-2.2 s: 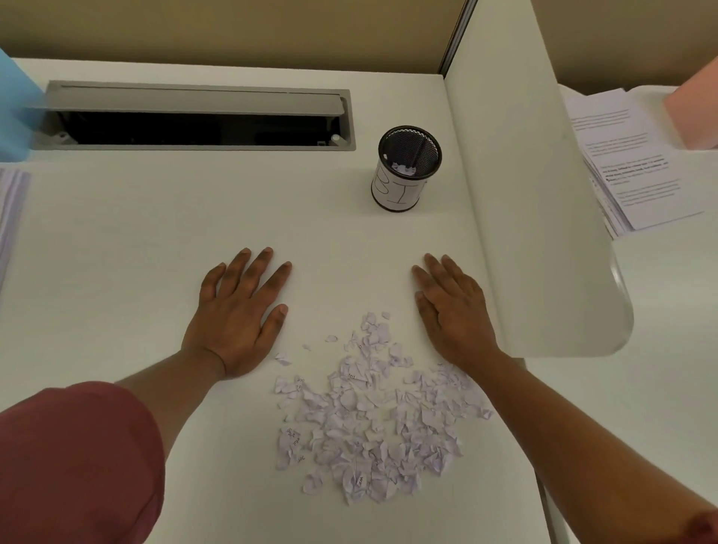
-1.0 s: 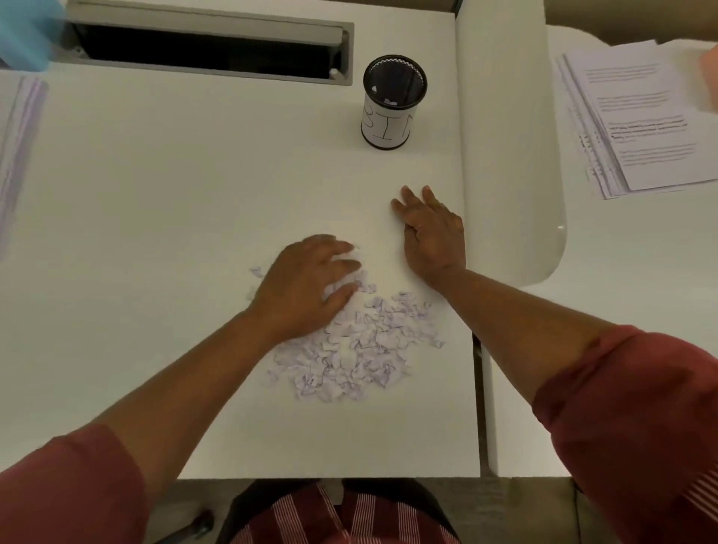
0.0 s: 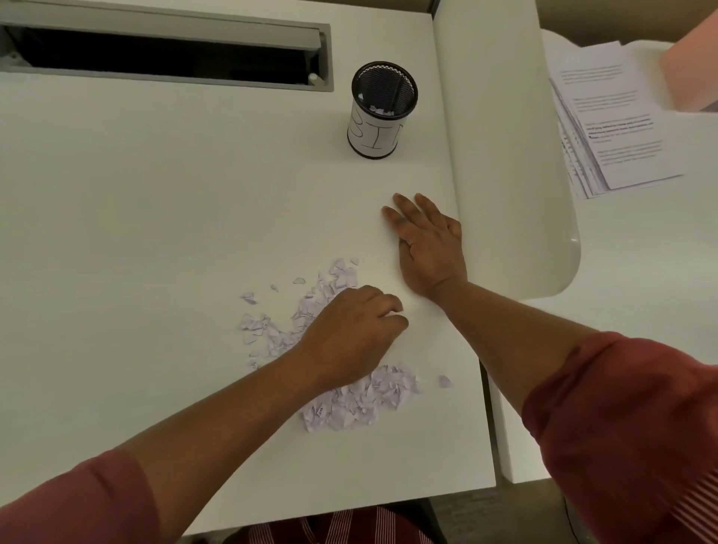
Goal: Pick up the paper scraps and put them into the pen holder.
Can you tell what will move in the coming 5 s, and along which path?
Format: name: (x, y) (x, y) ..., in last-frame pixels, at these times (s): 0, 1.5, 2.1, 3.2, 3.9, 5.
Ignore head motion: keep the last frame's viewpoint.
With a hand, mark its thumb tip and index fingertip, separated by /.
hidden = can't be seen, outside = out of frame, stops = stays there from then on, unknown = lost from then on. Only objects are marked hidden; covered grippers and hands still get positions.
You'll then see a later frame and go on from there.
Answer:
bunch of paper scraps: hidden hidden (334, 276) (392, 82) hidden hidden
left hand: (386, 335)/(396, 329) (367, 337)/(368, 316) (335, 272)/(336, 266) (387, 66)/(394, 66) (346, 140)/(359, 133) (343, 135)/(354, 125)

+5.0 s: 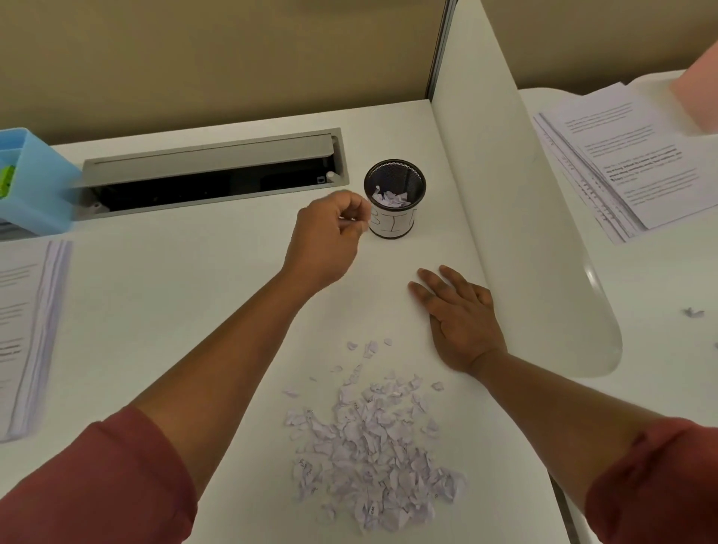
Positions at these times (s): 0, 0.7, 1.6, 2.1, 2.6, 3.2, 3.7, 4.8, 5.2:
bunch of paper scraps: hidden hidden (344, 323) (408, 182) hidden hidden hidden hidden hidden
bunch of paper scraps: hidden hidden hidden hidden hidden hidden (389, 411) (359, 288) (395, 175)
left hand: (360, 233)/(369, 224) (357, 392)/(368, 353) (344, 323)/(345, 319) (402, 178)/(408, 177) (382, 190)/(393, 184) (436, 427)/(449, 382) (381, 405)/(409, 376) (358, 286)/(362, 276) (382, 171)/(396, 164)

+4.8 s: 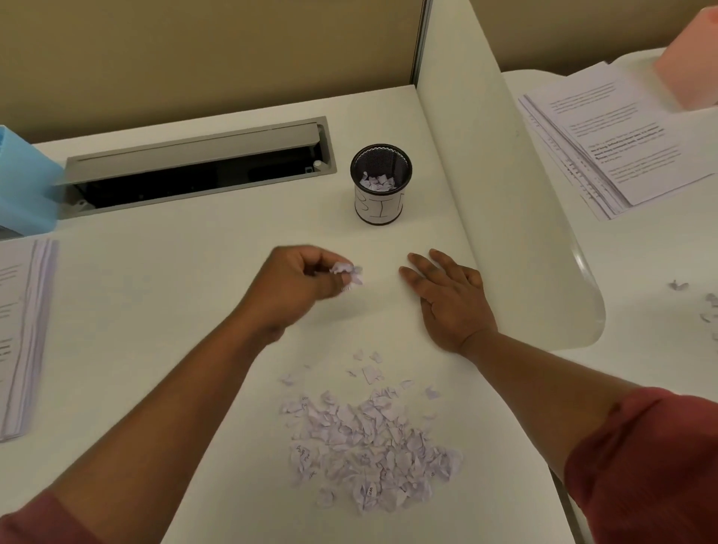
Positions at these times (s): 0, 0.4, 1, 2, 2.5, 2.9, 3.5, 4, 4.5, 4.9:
bunch of paper scraps: (348, 273) (381, 159) hidden hidden hidden hidden hidden hidden hidden hidden
bunch of paper scraps: hidden hidden hidden (297, 402) (333, 394) (314, 326) (368, 172) hidden hidden hidden
left hand: (348, 271)/(351, 260) (367, 155)/(381, 149) (365, 160)/(386, 146) (316, 433)/(307, 365) (325, 389)/(333, 382) (315, 335)/(317, 333) (347, 170)/(360, 161) (357, 167)/(372, 152) (376, 380)/(374, 328) (353, 421)/(369, 386)

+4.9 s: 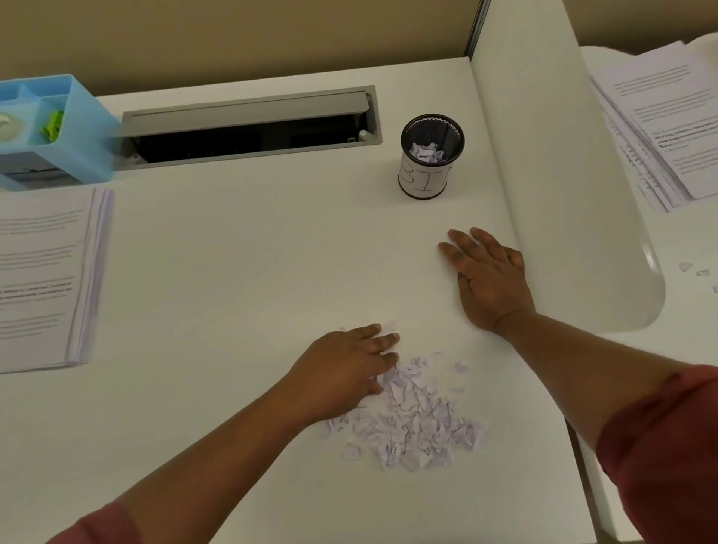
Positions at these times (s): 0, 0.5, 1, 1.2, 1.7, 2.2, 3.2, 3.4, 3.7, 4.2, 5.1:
bunch of paper scraps: hidden (374, 327) (421, 149) (439, 128) (437, 143) hidden hidden hidden hidden hidden hidden
bunch of paper scraps: hidden hidden hidden hidden hidden hidden hidden hidden (396, 387) (408, 331) (433, 129)
left hand: (383, 385)/(400, 354) (371, 320)/(371, 313) (422, 146)/(417, 144) (439, 121)/(439, 122) (433, 118)/(444, 119) (402, 127)/(414, 127) (307, 316)/(298, 282) stops
right hand: (466, 271)/(444, 246) (465, 272)/(444, 247) (465, 272)/(444, 248) (466, 272)/(444, 249) (466, 272)/(444, 247) (466, 272)/(445, 247) (463, 276)/(449, 251) (421, 319)/(413, 298) (393, 397)/(375, 364) (402, 333)/(394, 330) (448, 122)/(432, 124)

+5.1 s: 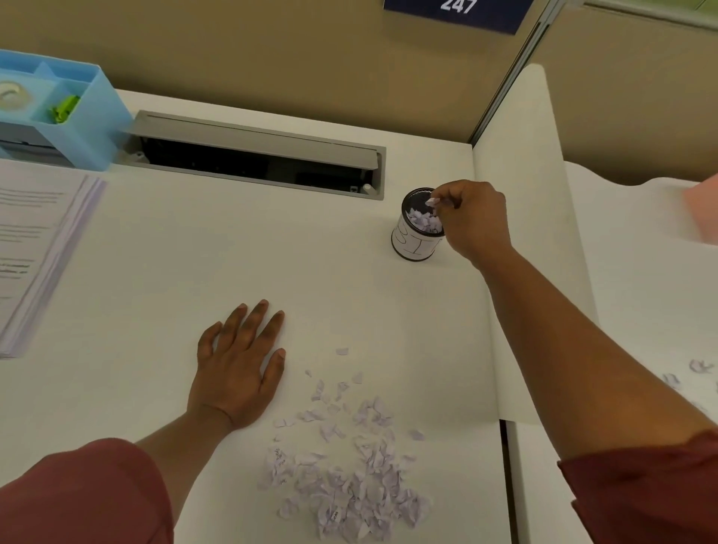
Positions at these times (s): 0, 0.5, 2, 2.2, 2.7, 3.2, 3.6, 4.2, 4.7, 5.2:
bunch of paper scraps: hidden hidden (359, 404) (355, 408) (388, 323) (423, 234) (433, 202) hidden hidden hidden
right hand: (447, 201)/(432, 198) (438, 223)/(425, 217) (375, 403)/(364, 374) (347, 419)/(349, 377) (364, 404)/(353, 405) (422, 234)/(411, 226) (440, 194)/(431, 190) (452, 204)/(440, 186) (397, 281)/(382, 267) (403, 309)/(383, 293)

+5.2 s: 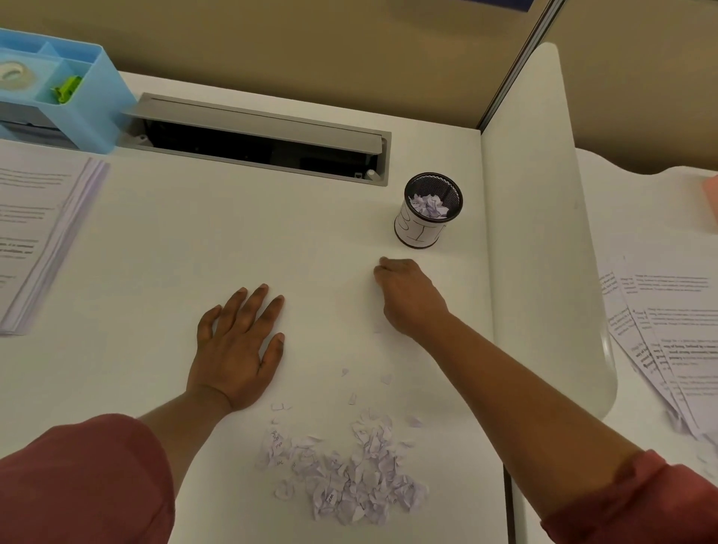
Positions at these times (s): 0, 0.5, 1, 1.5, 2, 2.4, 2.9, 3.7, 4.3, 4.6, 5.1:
small paper scrap: (378, 330) (382, 318) (385, 306) (389, 292) (446, 184) hidden hidden hidden hidden hidden hidden
bunch of paper scraps: hidden hidden hidden hidden hidden hidden hidden (377, 435) (373, 428) (361, 435) (376, 406)
right hand: (404, 296)/(384, 280) (400, 360)/(388, 366) (400, 355)/(388, 358) (387, 304)/(383, 296) (463, 195)/(443, 187) (414, 270)/(401, 265) (383, 386)/(383, 382) (399, 413)/(396, 413) (395, 414)/(394, 412) (360, 443)/(356, 417) (383, 403)/(373, 406)

